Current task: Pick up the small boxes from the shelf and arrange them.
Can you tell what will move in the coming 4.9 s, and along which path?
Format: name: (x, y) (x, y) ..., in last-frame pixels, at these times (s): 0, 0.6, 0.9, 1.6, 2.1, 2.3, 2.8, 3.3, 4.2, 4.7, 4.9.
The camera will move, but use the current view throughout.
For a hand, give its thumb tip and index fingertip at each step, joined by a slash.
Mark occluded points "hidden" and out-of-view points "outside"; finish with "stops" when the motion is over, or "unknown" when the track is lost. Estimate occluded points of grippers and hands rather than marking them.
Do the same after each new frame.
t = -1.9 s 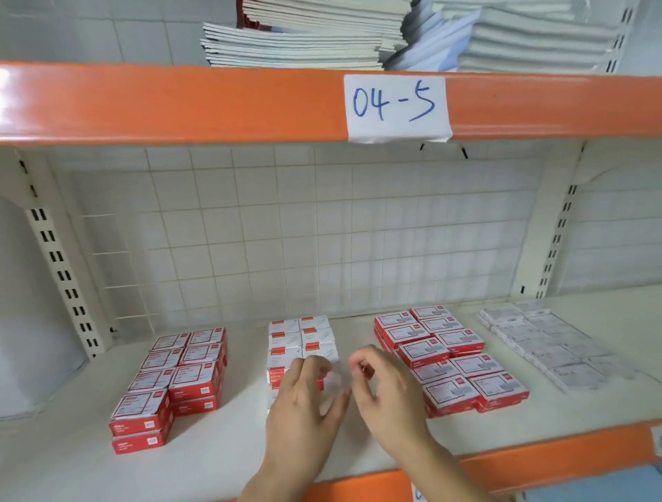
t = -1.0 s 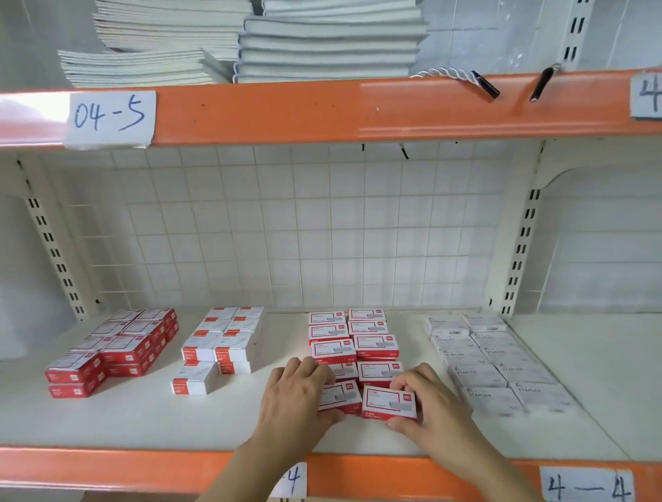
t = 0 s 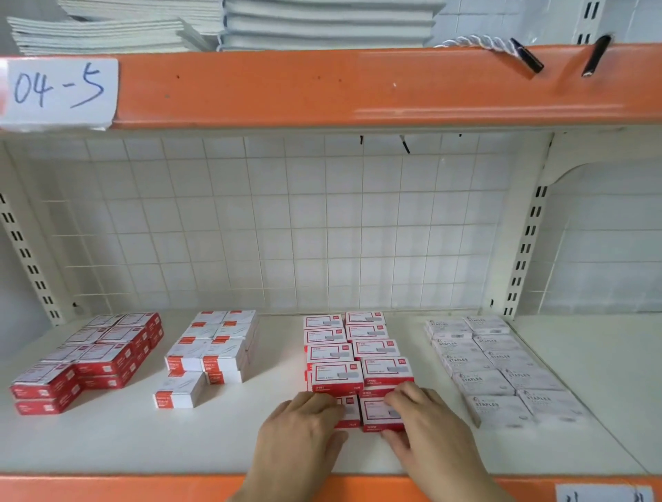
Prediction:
red and white staple box: (381, 413) (388, 412) (328, 407) (330, 405) stops
left hand: (364, 453)/(365, 417) (330, 413)/(348, 393) (320, 412)/(322, 396) (295, 323)/(298, 317) (307, 301)/(344, 323) (306, 296)/(345, 320) (325, 332)/(314, 301) (327, 351)/(322, 323) (332, 421)/(299, 390) (327, 412)/(302, 392) (330, 410)/(300, 386)
right hand: (370, 420)/(369, 390) (380, 425)/(388, 401) (326, 407)/(327, 381) (397, 313)/(402, 306) (381, 303)/(368, 317) (380, 296)/(366, 315) (364, 330)/(382, 299) (368, 385)/(373, 321) (351, 434)/(368, 415) (344, 415)/(356, 398) (356, 379)/(368, 377)

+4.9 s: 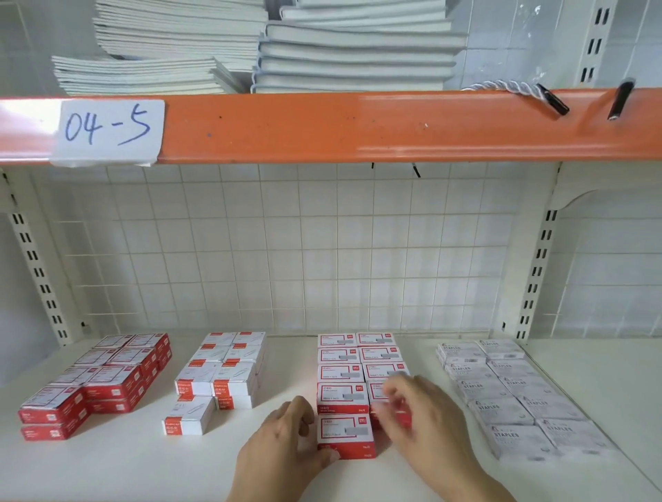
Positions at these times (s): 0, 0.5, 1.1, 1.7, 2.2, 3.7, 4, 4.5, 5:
white staple box: (520, 441) (520, 441) (520, 441) (520, 441) (531, 445) (493, 361) stops
white staple box: (575, 437) (575, 437) (575, 437) (575, 437) (576, 437) (521, 360) stops
white staple box: (501, 411) (501, 411) (501, 411) (501, 411) (501, 411) (501, 423) (492, 387) (485, 383) (480, 387)
white staple box: (550, 408) (550, 408) (550, 408) (550, 408) (550, 408) (571, 419) (565, 394) (530, 381) (528, 383)
left hand: (345, 440)/(313, 414) (350, 448)/(324, 420) (371, 444)/(332, 402) (550, 472)/(518, 425) (538, 449)/(518, 409) (523, 434)/(502, 399) (502, 385)/(492, 358) (494, 381)/(487, 354) (524, 406)/(480, 336)
right hand: (371, 408)/(384, 405) (324, 326)/(330, 337) (331, 327)/(337, 342) (539, 383)/(532, 383) (567, 447)/(552, 410) (563, 425)/(557, 401) (557, 401)/(553, 378) (526, 388)/(521, 358) (492, 336)/(484, 322)

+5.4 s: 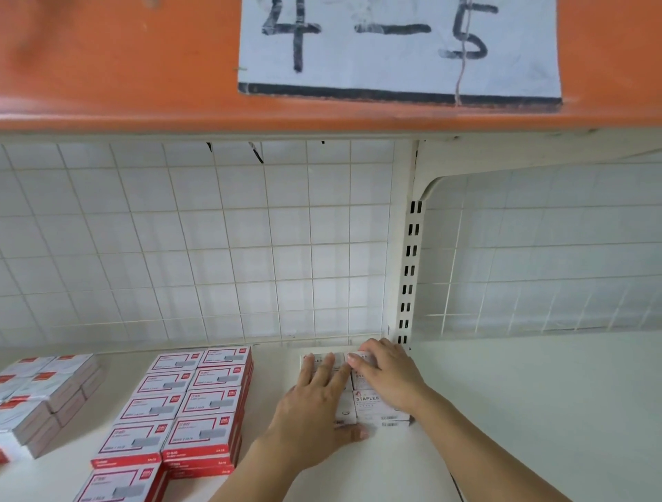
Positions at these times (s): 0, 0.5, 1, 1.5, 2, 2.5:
left hand: (371, 432)/(349, 354) (376, 401)/(340, 338) (329, 343)/(315, 335) (338, 415)/(318, 355) (343, 414)/(316, 362) (379, 406)/(359, 358)
right hand: (348, 353)/(356, 350) (375, 336)/(383, 324) (376, 340)/(380, 332) (319, 346)/(321, 369) (329, 344)/(328, 355) (364, 347)/(357, 350)

